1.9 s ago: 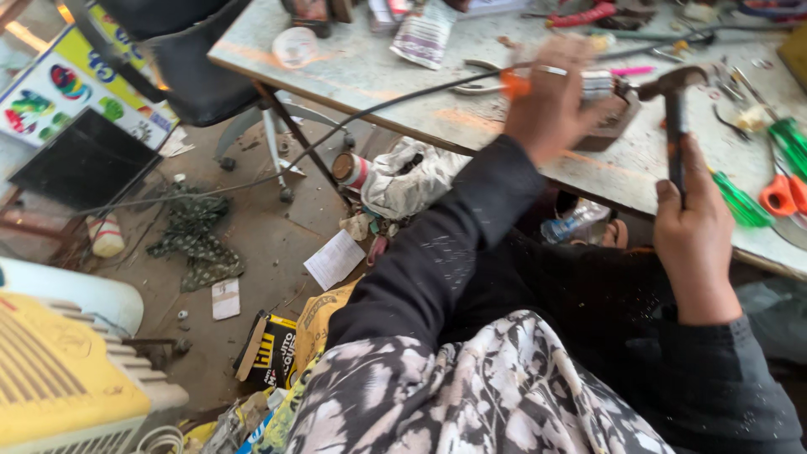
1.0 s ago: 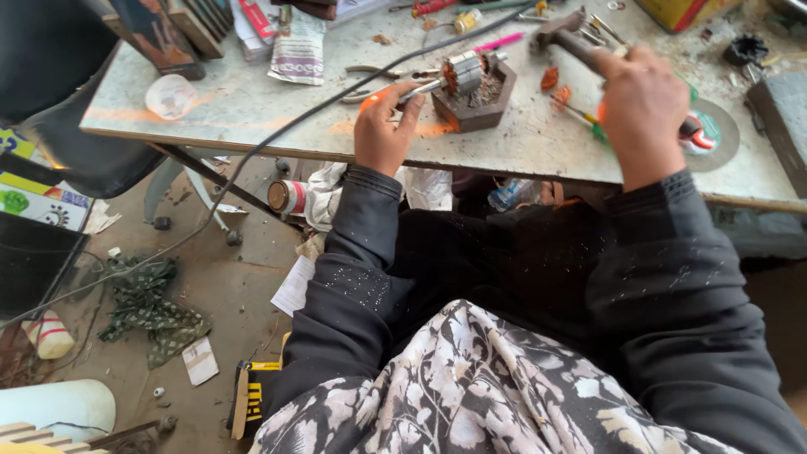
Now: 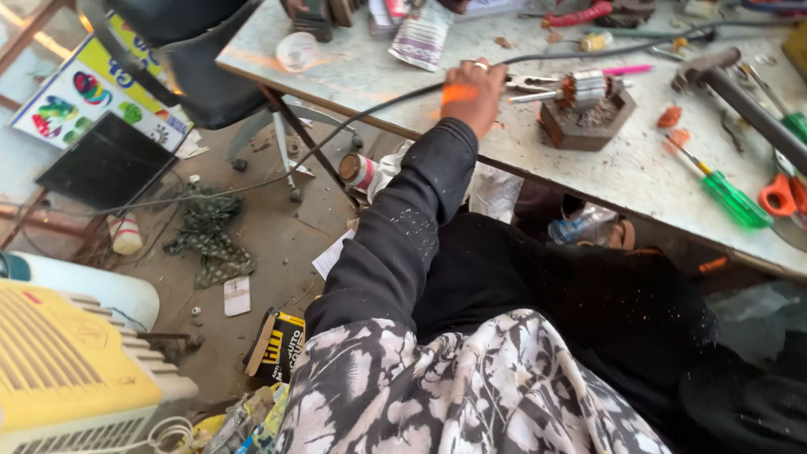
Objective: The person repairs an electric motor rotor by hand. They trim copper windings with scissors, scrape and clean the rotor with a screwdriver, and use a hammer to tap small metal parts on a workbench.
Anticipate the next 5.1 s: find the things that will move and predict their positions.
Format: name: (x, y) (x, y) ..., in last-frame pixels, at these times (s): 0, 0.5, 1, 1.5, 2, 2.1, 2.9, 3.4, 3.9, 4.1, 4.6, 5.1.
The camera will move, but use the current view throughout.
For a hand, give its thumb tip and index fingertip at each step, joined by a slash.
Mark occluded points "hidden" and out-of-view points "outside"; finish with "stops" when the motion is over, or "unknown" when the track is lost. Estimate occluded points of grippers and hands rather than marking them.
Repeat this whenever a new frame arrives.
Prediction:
silver long-nose pliers: (511, 84) (503, 52) (519, 124) (494, 143) (509, 158) (514, 156) (516, 137) (535, 118) (532, 115) (530, 130) (491, 125) (493, 134)
motor rotor with shaft: (585, 88) (585, 88) (585, 88) (585, 88) (575, 103) (573, 103) (569, 98) (566, 100) (562, 102) (566, 101) (567, 91) (567, 91)
left hand: (500, 89)/(501, 71) (503, 58)/(495, 56) (501, 137)/(508, 132) (496, 165)/(506, 148) (507, 174)/(517, 160) (512, 169)/(522, 154) (508, 157)/(519, 134) (544, 142)/(527, 113) (536, 131)/(520, 127) (530, 153)/(523, 131) (492, 120)/(496, 114) (502, 142)/(502, 132)
right hand: (762, 196)/(768, 181) (725, 206)/(734, 191) (549, 206)/(557, 179) (526, 165)/(530, 165) (563, 92)/(569, 89) (553, 113)/(557, 87) (569, 87)/(567, 78) (565, 88)/(564, 82) (558, 97)/(563, 85) (557, 98)/(563, 85) (559, 108)/(575, 72) (516, 179)/(520, 165)

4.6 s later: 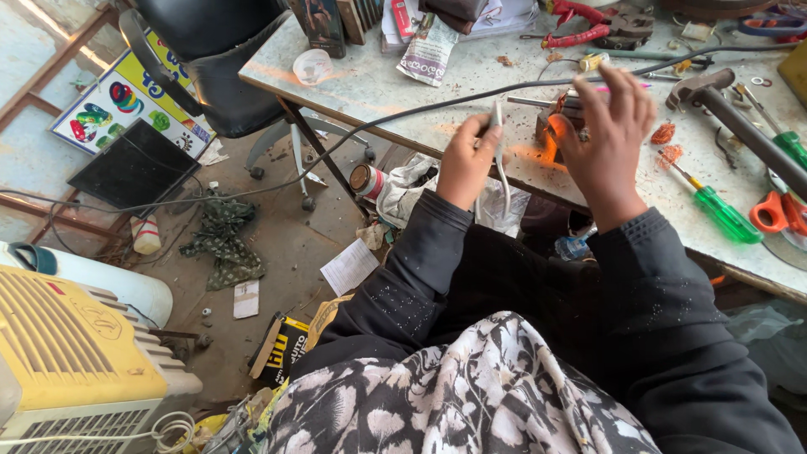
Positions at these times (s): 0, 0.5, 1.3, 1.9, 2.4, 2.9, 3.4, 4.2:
claw hammer with dark handle: (752, 136) (752, 136) (752, 136) (752, 136) (752, 136) (733, 125) (736, 105) (614, 173)
silver long-nose pliers: (497, 136) (499, 145) (514, 108) (522, 105) (528, 103) (524, 105) (523, 97) (532, 100)
motor rotor with shaft: (572, 108) (572, 108) (572, 105) (565, 105) (562, 107) (565, 102) (563, 94) (570, 100)
left hand: (498, 132)/(502, 127) (507, 152)/(508, 143) (510, 127)/(503, 115) (517, 119)/(508, 117) (524, 110)/(509, 130) (533, 126)/(517, 136) (522, 143)/(510, 141) (524, 131)/(514, 117)
right hand: (561, 122)/(576, 88) (520, 187)/(524, 174) (571, 116)/(581, 81) (566, 123)/(574, 90) (564, 124)/(570, 86) (769, 170)/(792, 153) (753, 133)/(784, 140) (627, 214)/(640, 167)

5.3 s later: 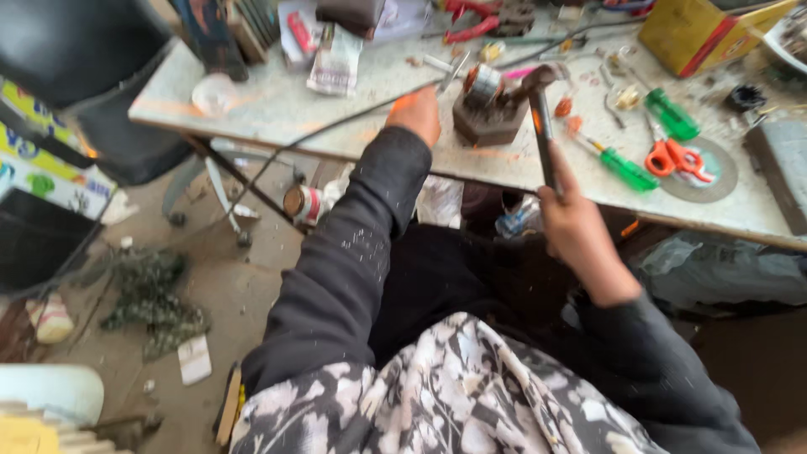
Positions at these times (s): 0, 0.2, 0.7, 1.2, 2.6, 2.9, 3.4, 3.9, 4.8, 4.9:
claw hammer with dark handle: (545, 139) (703, 105) (722, 110) (729, 117) (558, 122) (672, 96) (741, 96) (703, 108) (573, 144) (574, 143)
silver long-nose pliers: (448, 78) (445, 80) (446, 90) (448, 86) (455, 80) (459, 83) (459, 81) (468, 77) (484, 80) (487, 78)
motor rotor with shaft: (484, 83) (482, 86) (484, 93) (484, 87) (487, 79) (489, 83) (490, 83) (497, 80) (517, 80) (519, 80)
left hand: (429, 106)/(432, 98) (426, 107)/(429, 99) (426, 111)/(429, 104) (427, 108)/(430, 102) (445, 110)/(443, 108) (445, 107)/(443, 108) (446, 110)/(445, 110) (451, 109)/(450, 108) (470, 95)/(472, 90) (472, 98)/(474, 92)
right hand: (556, 182)/(577, 129) (658, 154)/(624, 143) (633, 187)/(660, 132) (584, 181)/(604, 128) (553, 176)/(572, 129) (567, 149)/(596, 89) (561, 171)/(569, 115) (583, 158)/(588, 107) (562, 195)/(593, 155) (562, 197)/(593, 157)

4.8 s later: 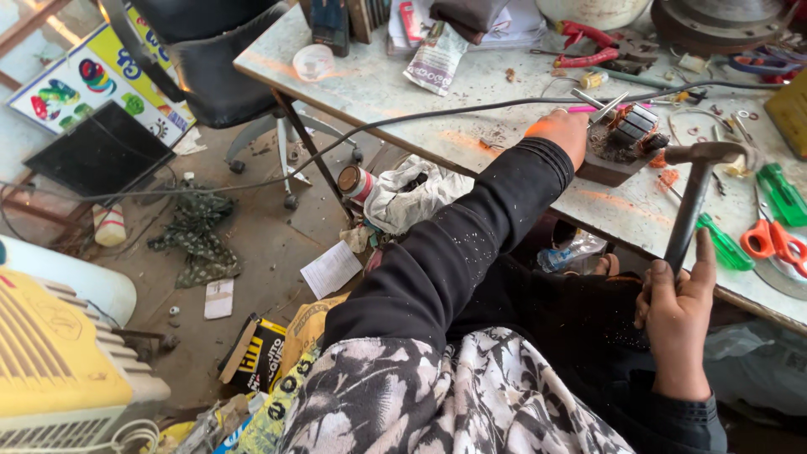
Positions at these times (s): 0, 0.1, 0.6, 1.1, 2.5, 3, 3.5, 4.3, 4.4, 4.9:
claw hammer with dark handle: (688, 214) (691, 214) (725, 206) outside (772, 207) stops
silver long-nose pliers: (595, 116) (600, 115) (609, 125) (602, 124) (604, 125) (605, 125) (604, 127) (607, 134) (605, 129) (564, 115)
motor rotor with shaft: (633, 125) (635, 126) (642, 139) (637, 133) (645, 130) (644, 130) (645, 130) (653, 136) (645, 135) (589, 85)
hexagonal metal block: (613, 158) (613, 158) (613, 158) (613, 158) (613, 158) (613, 158) (613, 158) (613, 158) (613, 158) (684, 126)
small worn commutator ring: hidden hidden hidden hidden hidden (779, 227) (724, 252) (746, 229) (748, 226) (762, 211)
left hand: (576, 129)/(578, 123) (577, 133)/(580, 126) (578, 139)/(579, 133) (569, 142)/(573, 133) (575, 140)/(580, 131) (573, 151)/(581, 126) (579, 163)/(578, 118) (594, 155)/(581, 137) (590, 147)/(578, 140) (541, 115)/(550, 126)
right hand: (657, 264)/(706, 231) (657, 267)/(705, 232) (698, 265)/(757, 223) (793, 298)/outside (583, 242)/(584, 218) (776, 237)/(800, 222) (718, 266)/(739, 264) (716, 227)/(734, 217) (694, 221)/(710, 206) (624, 200)/(645, 158)

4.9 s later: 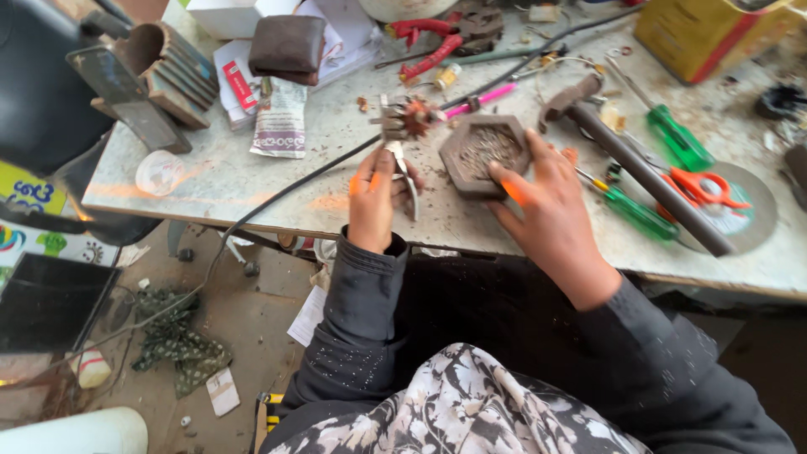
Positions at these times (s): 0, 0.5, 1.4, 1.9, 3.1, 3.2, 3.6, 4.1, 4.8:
silver long-nose pliers: (396, 154) (398, 165) (400, 183) (408, 194) (369, 313) stops
motor rotor with shaft: (403, 120) (417, 132) (448, 158) (450, 161) (418, 252) stops
hexagonal metal block: (485, 156) (479, 170) (481, 185) stops
small commutator with green end: hidden hidden hidden (541, 234) (492, 414) (489, 416) (484, 408) (485, 396) (484, 399)
left hand: (384, 152)/(403, 154) (408, 160)/(403, 145) (438, 164)/(430, 141) (435, 181)/(412, 146) (490, 440)/(488, 409) (483, 444)/(480, 396) (483, 432)/(482, 397) (480, 421)/(479, 391) (482, 421)/(481, 385)
right hand: (492, 211)/(491, 167) (515, 184)/(502, 150) (549, 104)/(547, 81) (543, 239)/(543, 227) (514, 410)/(515, 402) (511, 413)/(510, 406) (504, 413)/(510, 409) (513, 394)/(516, 392) (498, 411)/(503, 402)

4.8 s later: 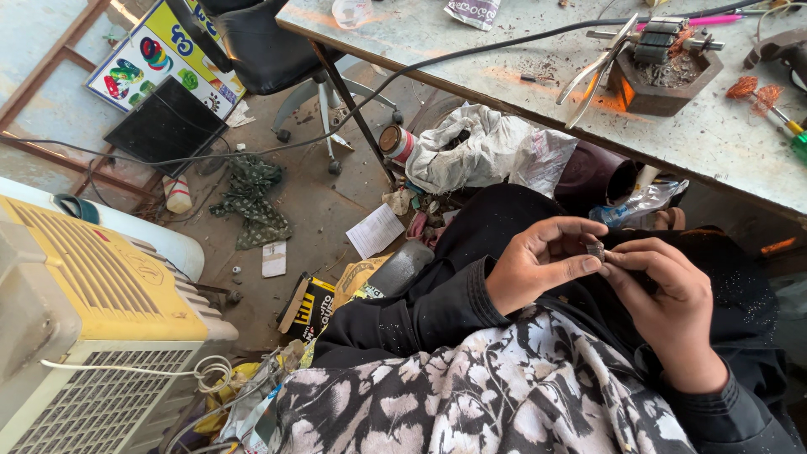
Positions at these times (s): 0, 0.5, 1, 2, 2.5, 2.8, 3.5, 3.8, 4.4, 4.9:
small commutator with green end: (595, 251) (596, 254) (598, 248) (592, 265) (597, 267) (593, 265) (602, 275) (599, 271) (604, 266) (602, 262)
left hand: (589, 264)/(597, 238) (585, 262)/(604, 239) (580, 249)/(593, 231) (582, 282)/(589, 249) (595, 280)/(598, 261) (594, 280)/(598, 258) (592, 283)/(612, 262) (596, 284)/(610, 259) (587, 271)/(604, 253) (600, 281)/(604, 245)
right hand: (602, 267)/(613, 258) (608, 272)/(609, 268) (615, 266)/(620, 240) (600, 277)/(605, 262) (610, 269)/(613, 256) (607, 269)/(613, 260) (611, 272)/(618, 261) (615, 273)/(621, 264) (617, 275)/(622, 261) (610, 273)/(613, 251)

